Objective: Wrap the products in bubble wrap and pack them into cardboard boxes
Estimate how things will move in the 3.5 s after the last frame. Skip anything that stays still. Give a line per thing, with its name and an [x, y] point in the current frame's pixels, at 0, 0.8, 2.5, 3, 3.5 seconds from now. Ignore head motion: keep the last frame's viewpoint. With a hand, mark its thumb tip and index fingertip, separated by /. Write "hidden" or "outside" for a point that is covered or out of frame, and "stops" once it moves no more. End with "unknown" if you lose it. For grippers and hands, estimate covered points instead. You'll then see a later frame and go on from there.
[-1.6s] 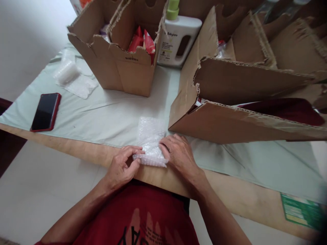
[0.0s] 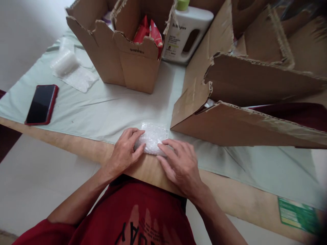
bubble wrap sheet: [153, 139] [149, 160] [291, 125] [240, 126] hidden
cardboard box with maroon and white pouch: [246, 109] [246, 109] [259, 123] [247, 125] [248, 126]
left hand: [142, 142]/[146, 132] [148, 164]/[147, 139] [192, 128]/[215, 127] [190, 130]/[212, 127] [191, 131]/[212, 129]
right hand: [159, 152]/[155, 144] [164, 167]/[161, 155] [324, 127]/[301, 116] [278, 125]/[240, 121] unknown

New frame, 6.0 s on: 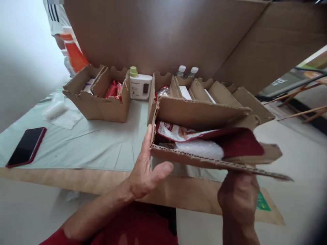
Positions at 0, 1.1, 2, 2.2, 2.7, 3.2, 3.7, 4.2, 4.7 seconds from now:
bubble wrap sheet: [199, 149] [145, 135] [143, 129] [143, 128] [133, 93] stops
cardboard box with maroon and white pouch: [207, 140] [150, 129] [147, 125] [145, 119] [136, 94] stops
cardboard box with red snack bags: [112, 97] [112, 97] [112, 97] [112, 97] [112, 97] [112, 97] [112, 97] [114, 125] [139, 152]

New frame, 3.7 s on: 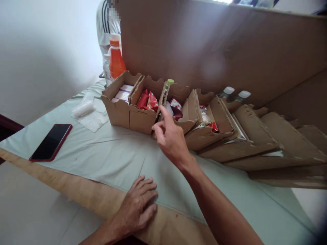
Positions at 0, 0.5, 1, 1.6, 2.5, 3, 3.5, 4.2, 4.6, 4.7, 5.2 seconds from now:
cardboard box with red snack bags: [146, 105] [149, 147] [171, 188] [209, 161] stops
bubble wrap sheet: [83, 109] [83, 109] [83, 109] [83, 109] [82, 108] [97, 134] [105, 140] [174, 210] [196, 210] [197, 211] [187, 205]
bubble wrap sheet: [93, 121] [93, 121] [93, 121] [93, 121] [94, 119] [112, 149] [109, 149] stops
left hand: [152, 204]/[160, 196] [118, 182]/[104, 164] [137, 196]/[129, 169] [155, 184]/[147, 159] [93, 128]/[95, 126] [113, 158]/[113, 151] [100, 152]/[102, 151] [159, 213]/[164, 204] [133, 183]/[132, 176] [143, 189]/[143, 180] [157, 189]/[157, 174]
right hand: [157, 128]/[156, 110] [172, 177]/[164, 175] [197, 234]/[197, 207] [207, 196]/[212, 185] unknown

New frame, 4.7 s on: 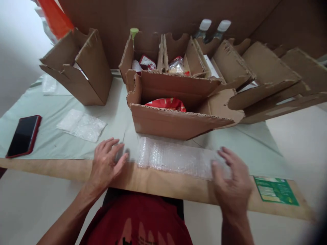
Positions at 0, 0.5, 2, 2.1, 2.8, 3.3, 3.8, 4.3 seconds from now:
bubble wrap sheet: [180, 159] [174, 158] [121, 148] [120, 141] [120, 132] [122, 137] [120, 142] [119, 149]
left hand: [125, 152]/[124, 146] [142, 150]/[140, 138] [101, 183]/[113, 155] [106, 180]/[112, 156] [110, 150]/[104, 134] [110, 151]/[110, 142] stops
right hand: [209, 161]/[213, 150] [211, 165]/[208, 157] [133, 189]/[127, 177] [131, 178]/[127, 163] [129, 156]/[121, 156] [127, 158]/[122, 153] [127, 158]/[124, 150] [128, 161]/[125, 152]

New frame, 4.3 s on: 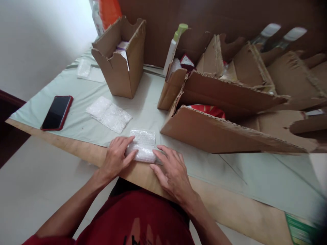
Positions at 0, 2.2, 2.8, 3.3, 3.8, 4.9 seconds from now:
cardboard box with red snack bags: [226, 119] [226, 119] [221, 126] [307, 149] [251, 146] [151, 110]
bubble wrap sheet: [142, 146] [260, 125] [249, 128] [325, 154] [267, 150] [153, 131]
left hand: [134, 148]/[135, 138] [163, 155]/[166, 146] [190, 145]/[179, 120] [218, 174]/[194, 121] [188, 163]/[173, 128] unknown
right hand: [152, 162]/[150, 152] [299, 112]/[300, 98] [237, 156]/[241, 145] [278, 179]/[297, 166] [245, 178]/[257, 167] [166, 151]/[165, 135]

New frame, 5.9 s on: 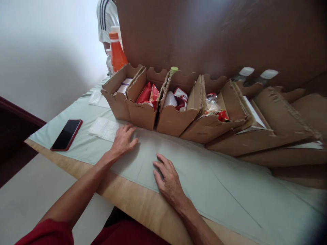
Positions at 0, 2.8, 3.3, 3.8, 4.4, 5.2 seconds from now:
bubble wrap sheet: [105, 129] [88, 143] [117, 171] [145, 200] [179, 200] [190, 204]
left hand: [138, 138]/[137, 130] [96, 159]/[98, 157] [130, 179]/[134, 177] [132, 180]/[136, 174] [135, 176]/[138, 164] [151, 182]/[158, 172]
right hand: [156, 170]/[152, 164] [223, 191]/[231, 179] [188, 219]/[185, 205] [162, 202]/[159, 201] [228, 213]/[230, 200] [238, 226]/[233, 209]

